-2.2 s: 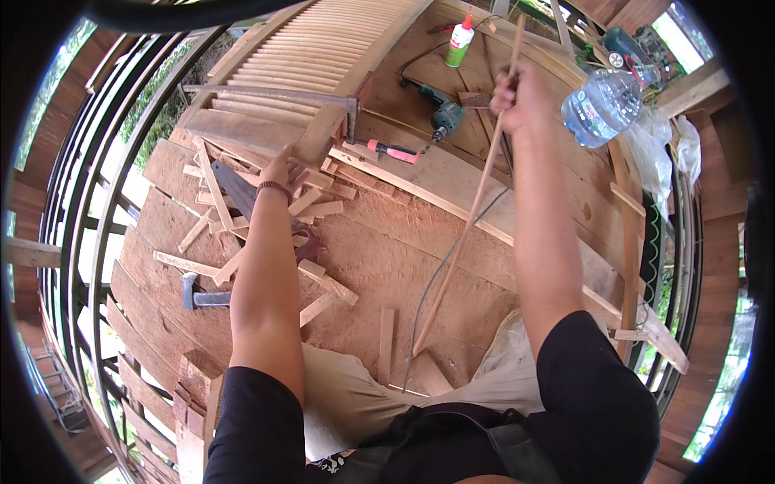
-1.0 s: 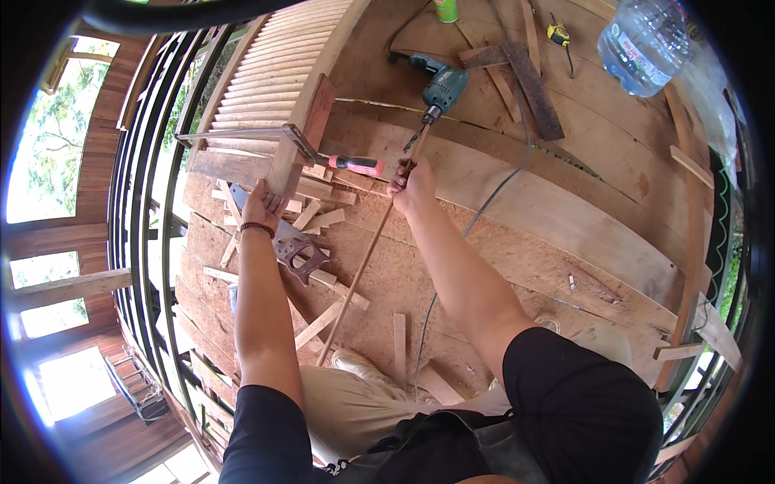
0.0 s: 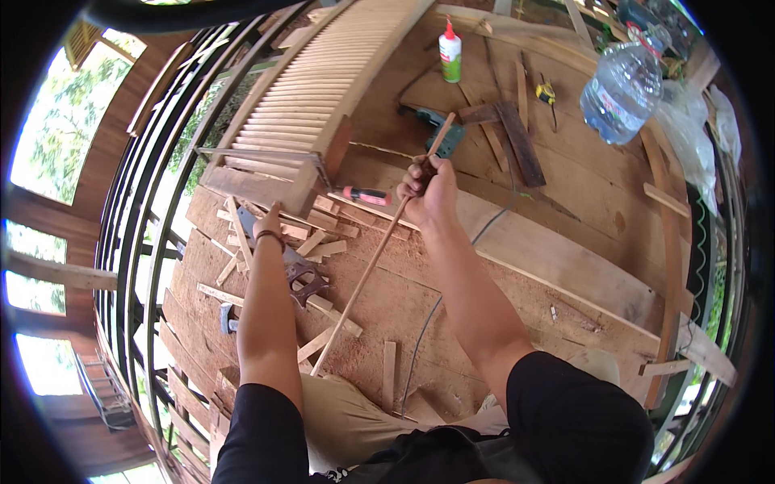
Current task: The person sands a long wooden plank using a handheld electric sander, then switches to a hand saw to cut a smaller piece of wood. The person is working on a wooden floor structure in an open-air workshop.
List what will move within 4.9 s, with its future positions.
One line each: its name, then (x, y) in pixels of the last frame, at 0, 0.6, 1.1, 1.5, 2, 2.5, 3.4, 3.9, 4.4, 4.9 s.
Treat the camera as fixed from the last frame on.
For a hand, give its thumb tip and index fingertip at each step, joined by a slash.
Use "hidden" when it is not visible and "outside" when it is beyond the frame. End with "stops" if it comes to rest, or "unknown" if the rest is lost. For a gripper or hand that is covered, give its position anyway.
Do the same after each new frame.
long thin wooden dowel: (385, 240) (327, 260) (232, 300) (239, 203) (398, 228) (390, 220) (380, 230) (361, 233) (371, 224) (373, 221)
hand saw with dark red handle: (287, 257) (287, 257) (287, 257) (287, 257) (287, 257) (287, 257) (287, 257) (275, 270) (274, 300) (292, 290)
left hand: (270, 204)/(260, 217) (338, 150)/(342, 149) (139, 164)/(156, 154) (164, 207)/(165, 196) (279, 195)/(293, 204) (287, 193)/(299, 199) (287, 283)/(291, 286) (291, 288)/(294, 289) (284, 367)/(271, 350) (292, 360)/(282, 345)
right hand: (426, 158)/(417, 163) (353, 146)/(330, 155) (224, 197)/(218, 206) (331, 228)/(325, 224) (460, 255)/(463, 248) (450, 255)/(454, 251) (410, 243)/(408, 231) (399, 257)/(393, 241) (405, 247)/(399, 226) (403, 241)/(399, 229)

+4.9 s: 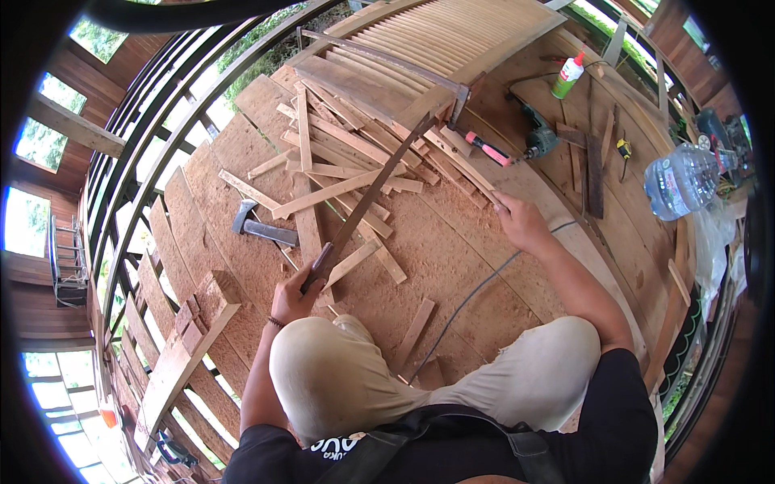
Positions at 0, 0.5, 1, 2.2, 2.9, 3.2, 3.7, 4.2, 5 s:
long thin wooden dowel: (475, 174) (475, 176) (476, 177) (473, 174) (491, 193) (647, 201) (523, 250) (616, 255) (546, 261)
hand saw with dark red handle: (364, 204) (361, 202) (362, 201) (356, 205) (283, 190) (363, 69) (646, 147) (670, 236) (664, 265)
left hand: (321, 283)/(315, 262) (316, 281)/(310, 260) (311, 281)/(307, 260) (307, 286)/(302, 266) (255, 287)/(260, 280) (279, 177)/(292, 178) (581, 148)/(580, 157) (609, 241)/(607, 243) (588, 260)/(588, 257)
right hand: (497, 205)/(493, 193) (497, 204)/(493, 193) (497, 204)/(495, 193) (498, 203)/(495, 191) (527, 239)/(524, 233) (648, 208)/(643, 201) (534, 242)/(530, 243) (589, 292)/(612, 278) (613, 327)/(613, 333)

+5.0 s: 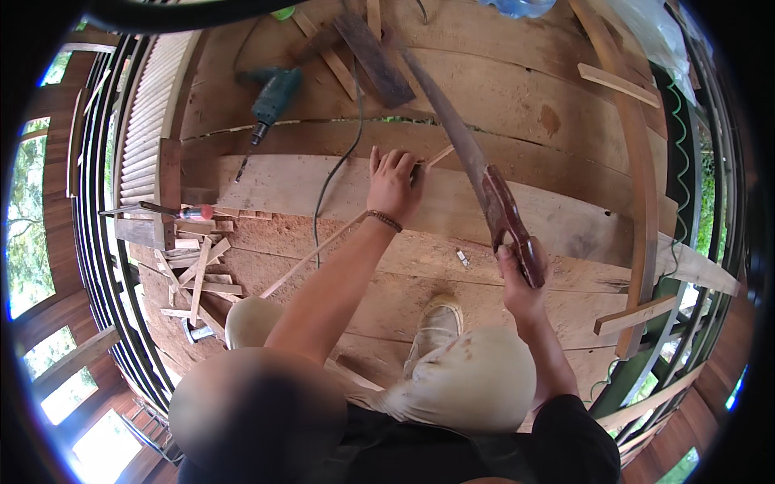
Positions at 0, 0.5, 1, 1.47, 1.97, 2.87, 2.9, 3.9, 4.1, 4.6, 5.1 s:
long thin wooden dowel: (357, 219) (362, 220) (361, 221) (359, 219) (358, 220) (356, 225) (358, 227) (360, 220) (360, 218) (358, 219) (428, 205)
hand saw with dark red handle: (470, 157) (468, 204) (467, 225) (464, 229) (453, 214) (467, 232) (464, 230) (459, 221) (467, 231) (454, 217) (523, 242)
left hand: (423, 167)/(420, 163) (421, 171)/(420, 171) (421, 175)/(417, 174) (414, 178)/(414, 175) (414, 180)/(412, 176) (409, 181)/(409, 177) (409, 180)/(410, 177) (413, 179)/(412, 177) (415, 180)/(414, 177) (418, 181)/(418, 177) (500, 188)/(501, 185)
right hand: (500, 249)/(507, 256) (505, 290)/(516, 287) (507, 307)/(512, 301) (508, 315)/(513, 316) (505, 308)/(512, 312) (526, 333)/(526, 323) (521, 328)/(522, 320) (514, 321)/(517, 311) (518, 324)/(521, 319) (495, 305)/(503, 307) (531, 325)/(536, 324)

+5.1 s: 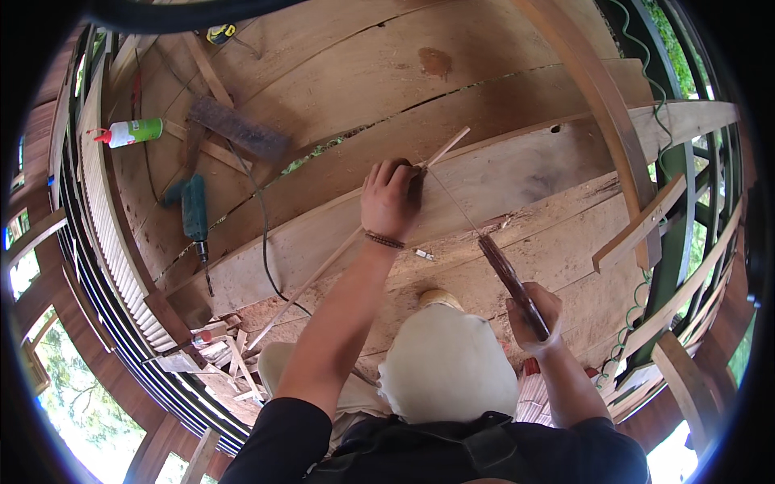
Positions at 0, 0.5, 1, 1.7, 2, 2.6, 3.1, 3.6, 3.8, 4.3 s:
long thin wooden dowel: (354, 237) (354, 234) (354, 235) (353, 235) (351, 236) (351, 236) (343, 239) (408, 153) (410, 177) (436, 193)
hand saw with dark red handle: (466, 218) (479, 237) (467, 218) (453, 215) (450, 214) (467, 235) (473, 238) (502, 146) (504, 139) (512, 147)
left hand: (415, 174)/(413, 173) (416, 180)/(415, 177) (420, 181)/(420, 175) (416, 181)/(418, 174) (412, 182)/(414, 175) (410, 177)/(412, 171) (408, 172)/(407, 168) (418, 154)/(415, 148) (429, 180)/(428, 173) (438, 198)/(441, 192)
right hand: (511, 302)/(516, 299) (529, 320)/(532, 315) (526, 310)/(527, 309) (517, 309)/(521, 309) (515, 310)/(520, 312) (524, 325)/(528, 321) (524, 330)/(529, 326) (517, 253)/(514, 238) (506, 231)/(506, 206) (472, 175)/(469, 182)

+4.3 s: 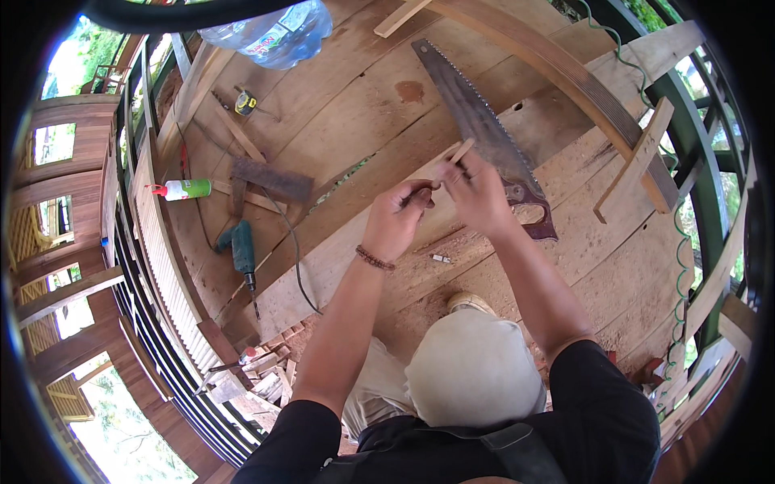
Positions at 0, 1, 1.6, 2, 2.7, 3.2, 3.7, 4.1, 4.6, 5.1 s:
long thin wooden dowel: (426, 189) (397, 219) (360, 267) (363, 265) (367, 263) (363, 264) (363, 265) (361, 265) (358, 265) (352, 258)
hand saw with dark red handle: (487, 133) (487, 133) (487, 133) (487, 133) (504, 143) (440, 212) (444, 226) (438, 225) (440, 225) (429, 212)
short wooden dowel piece: (459, 155) (434, 181) stops
left hand: (426, 192)/(432, 189) (412, 206)/(408, 196) (409, 212)/(409, 205) (414, 207)/(410, 205) (417, 197)/(411, 201) (414, 199)/(408, 202) (413, 199)/(406, 202) (408, 203)/(405, 202) (407, 204)/(403, 200) (394, 194)/(393, 188)
right hand: (444, 162)/(446, 170) (430, 196)/(444, 206) (434, 183)/(438, 192) (451, 199)/(462, 194) (519, 232)/(526, 223) (492, 285)/(505, 288) (490, 293)/(502, 295) (490, 299)/(501, 298) (494, 297)/(504, 297) (485, 280)/(498, 284)

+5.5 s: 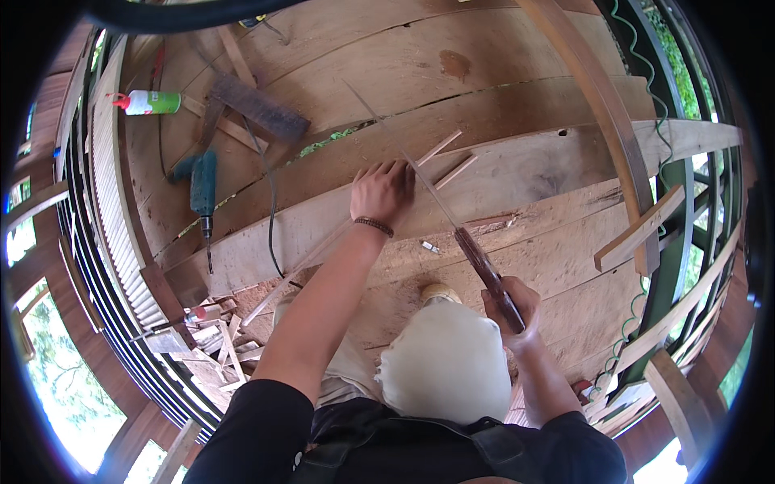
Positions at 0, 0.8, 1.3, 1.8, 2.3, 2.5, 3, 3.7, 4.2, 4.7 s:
hand saw with dark red handle: (441, 206) (444, 219) (455, 227) (470, 250) (455, 228) (459, 232) (476, 237) (453, 219) (457, 227) (444, 204)
left hand: (408, 169)/(403, 172) (399, 180)/(397, 175) (397, 185)/(400, 171) (397, 182)/(397, 169) (396, 184)/(392, 169) (402, 180)/(397, 169) (396, 155)/(397, 169) (393, 162)/(393, 174) stops
right hand: (484, 294)/(498, 302) (500, 323)/(507, 324) (508, 330)/(514, 332) (523, 345)/(530, 349) (509, 340)/(521, 343) (510, 338)/(521, 340) (510, 323)/(516, 325) (501, 322)/(508, 323) (505, 320)/(509, 319) (497, 304)/(504, 304)

